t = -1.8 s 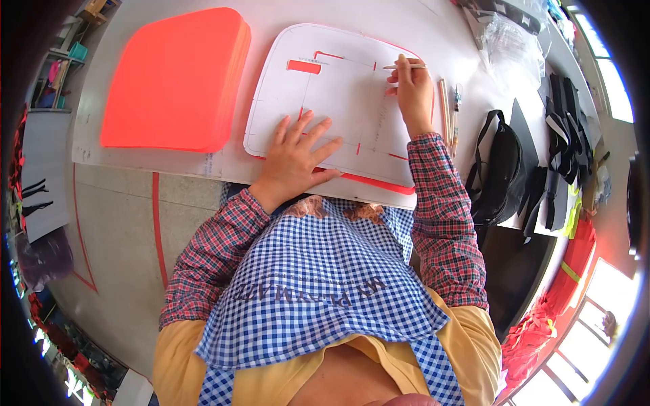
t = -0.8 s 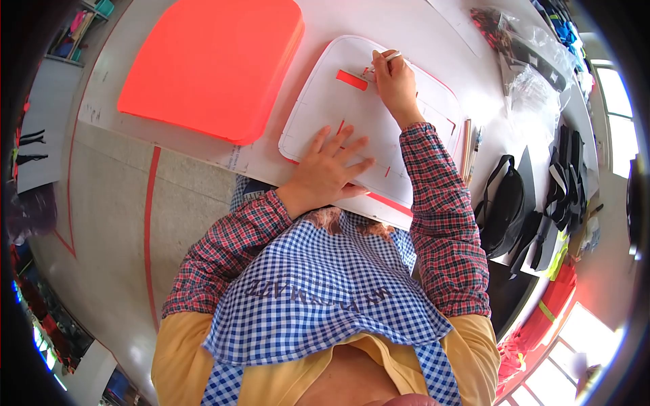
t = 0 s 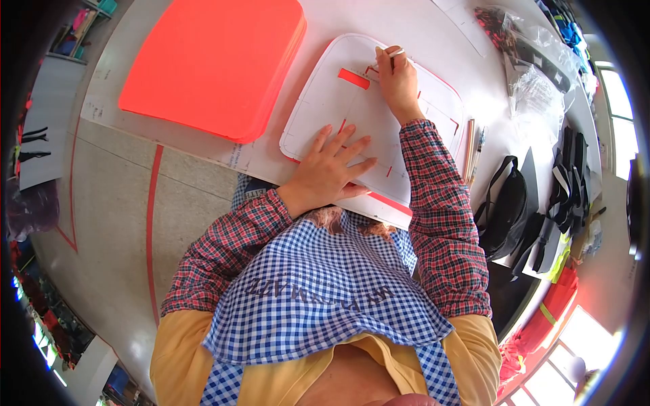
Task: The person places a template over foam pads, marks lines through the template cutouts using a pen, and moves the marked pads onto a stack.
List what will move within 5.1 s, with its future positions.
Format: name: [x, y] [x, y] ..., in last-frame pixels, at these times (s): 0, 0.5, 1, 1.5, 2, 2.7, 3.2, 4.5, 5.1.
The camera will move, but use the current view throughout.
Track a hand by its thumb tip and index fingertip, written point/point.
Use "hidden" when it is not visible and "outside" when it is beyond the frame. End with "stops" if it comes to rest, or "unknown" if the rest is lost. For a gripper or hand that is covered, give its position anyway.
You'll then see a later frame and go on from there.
thin white marking pen: [388, 57] [393, 75] [388, 75] [361, 64] [382, 77] [363, 134] [366, 135] hidden hidden
left hand: [363, 191]/[374, 162] [364, 190]/[374, 162] [363, 189]/[373, 161] [360, 190]/[374, 161] [358, 180]/[371, 150] [323, 139]/[332, 100] [327, 137]/[334, 100] [336, 137]/[336, 101] [355, 152]/[359, 123]
right hand: [378, 51]/[383, 60] [383, 66]/[384, 78] [378, 69]/[381, 80] [349, 60]/[355, 64] [373, 68]/[370, 75] [347, 131]/[352, 133] [349, 134]/[354, 137] [583, 192]/[585, 180] [452, 162]/[458, 166]

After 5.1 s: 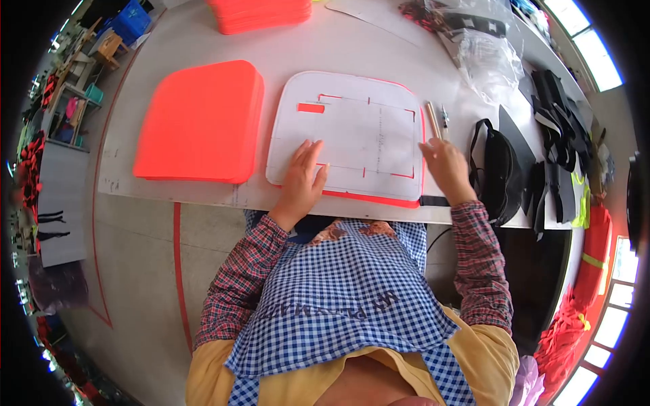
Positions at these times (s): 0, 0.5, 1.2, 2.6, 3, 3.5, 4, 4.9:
white paper template with cutouts: [347, 134] [349, 134] [418, 99] [345, 95] [383, 89] [353, 133] stops
thin white marking pen: hidden [429, 157] [453, 161] [413, 171] [460, 164] hidden hidden hidden
orange foam pad: hidden hidden [349, 138] [332, 138] [272, 111] [196, 127] stops
left hand: [326, 167]/[320, 142] [329, 171]/[329, 146] [341, 173]/[335, 155] [331, 165]/[340, 165] [218, 109]/[216, 105] [138, 150]/[137, 146] [147, 148]/[143, 144] [155, 160]/[134, 166]
right hand: [422, 146]/[431, 149] [420, 151]/[429, 145] [443, 148]/[429, 145] [400, 157]/[376, 151] [448, 152]/[434, 144] [416, 154]/[419, 163] [414, 155]/[423, 168] [419, 153]/[428, 164]

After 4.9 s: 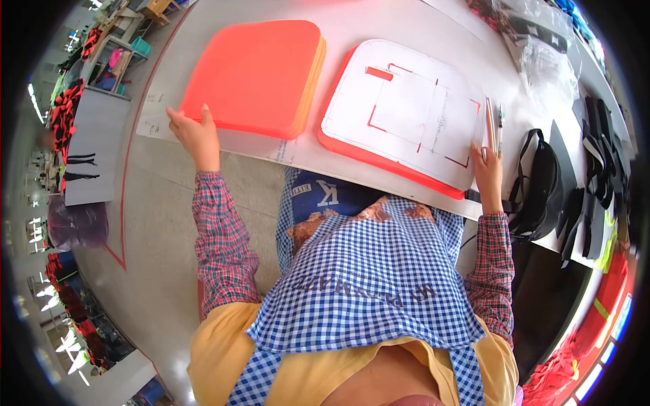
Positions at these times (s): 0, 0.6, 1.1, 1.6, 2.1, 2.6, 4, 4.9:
thin white marking pen: hidden [483, 151] [480, 154] [480, 155] [479, 156] [479, 158] [482, 167] [450, 153]
left hand: [201, 104]/[178, 107] [357, 156]/[350, 126] [361, 159]/[352, 131] [389, 168]/[390, 137] stops
right hand: [473, 144]/[478, 158] [470, 142]/[477, 157] [467, 147]/[476, 159] [466, 148]/[475, 161] [466, 149]/[476, 162] [467, 150]/[477, 164] [475, 158]/[471, 163] [441, 146]/[439, 153]

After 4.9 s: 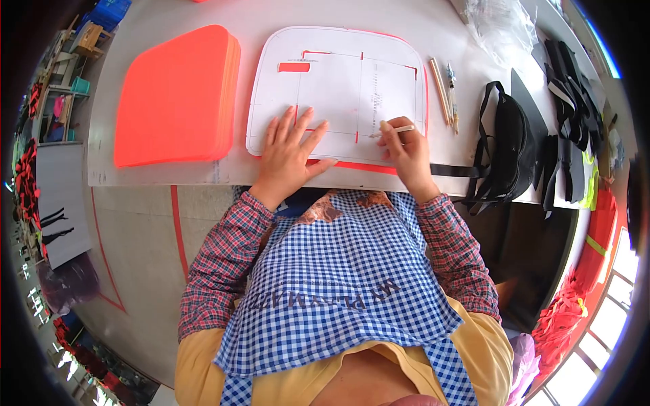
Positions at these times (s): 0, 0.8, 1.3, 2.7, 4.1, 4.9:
thin white marking pen: [394, 131] [435, 75] [433, 66] [315, 39] [320, 50] [286, 58]
right hand: [382, 126]/[382, 133] [430, 63]/[425, 71] [425, 58]/[426, 68] [301, 39]/[310, 46] [307, 47]/[315, 53] [274, 58]/[282, 57]

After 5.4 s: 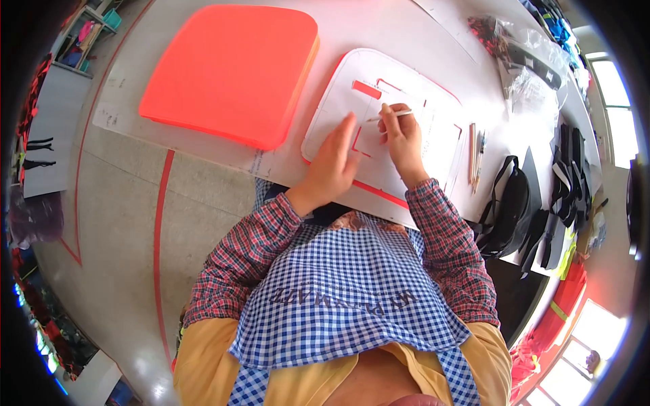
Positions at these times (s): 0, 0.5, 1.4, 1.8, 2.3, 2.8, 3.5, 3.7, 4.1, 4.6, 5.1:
white paper template with cutouts: [384, 128] [384, 128] [384, 128] [396, 140] [486, 133] [523, 148] [539, 158] [545, 154] [461, 114] [394, 122] [394, 124]
thin white marking pen: [391, 116] [376, 138] [383, 138] [469, 166] [549, 203] [561, 227] [563, 239] [563, 242] [532, 199] [498, 181] [468, 167]
orange foam pad: hidden hidden hidden [386, 132] [386, 132] [396, 137] [401, 134] [393, 129] [233, 32] [217, 65] [219, 65]
left hand: [357, 156]/[355, 117] [340, 146]/[345, 112] [349, 152]/[357, 119] [377, 189]/[375, 157] [365, 186]/[369, 168] [363, 183]/[366, 169] [373, 149]/[346, 120] [364, 130]/[349, 109] [160, 68]/[156, 56] [160, 83]/[154, 76] [159, 85]/[152, 77]
right hand: [384, 106]/[381, 115] [361, 135]/[367, 139] [371, 140]/[372, 144] [461, 175]/[467, 179] [542, 184]/[537, 176] [562, 206]/[554, 200] [570, 218]/[556, 225] [570, 219]/[556, 226] [529, 175]/[521, 178] [457, 155]/[459, 169] [456, 159]/[464, 175]

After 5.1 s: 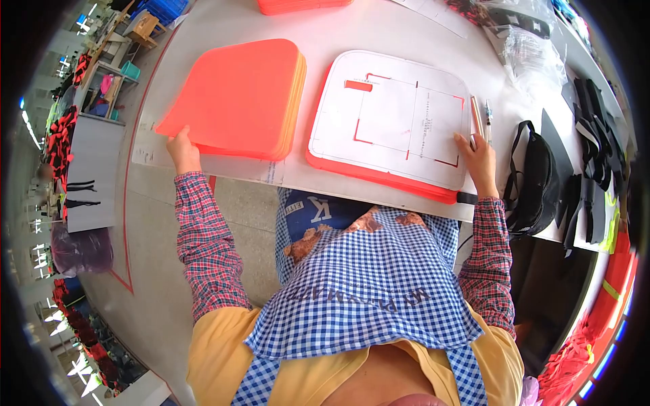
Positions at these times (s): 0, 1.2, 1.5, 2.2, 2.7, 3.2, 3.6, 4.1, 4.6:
thin white marking pen: [472, 141] [467, 145] [466, 146] [468, 148] [467, 148] [487, 154] [473, 171] [470, 173] [452, 162]
left hand: [184, 123]/[178, 118] [360, 177]/[354, 149] [387, 184]/[385, 152] [386, 183]/[385, 154] [386, 183]/[385, 156] [386, 183]/[384, 153] stops
right hand: [457, 136]/[472, 151] [451, 141]/[464, 152] [451, 142]/[465, 153] [451, 145]/[465, 157] [452, 144]/[466, 159] [491, 136]/[483, 155] [467, 162]/[462, 170] [460, 163]/[461, 172] [445, 155]/[440, 161]

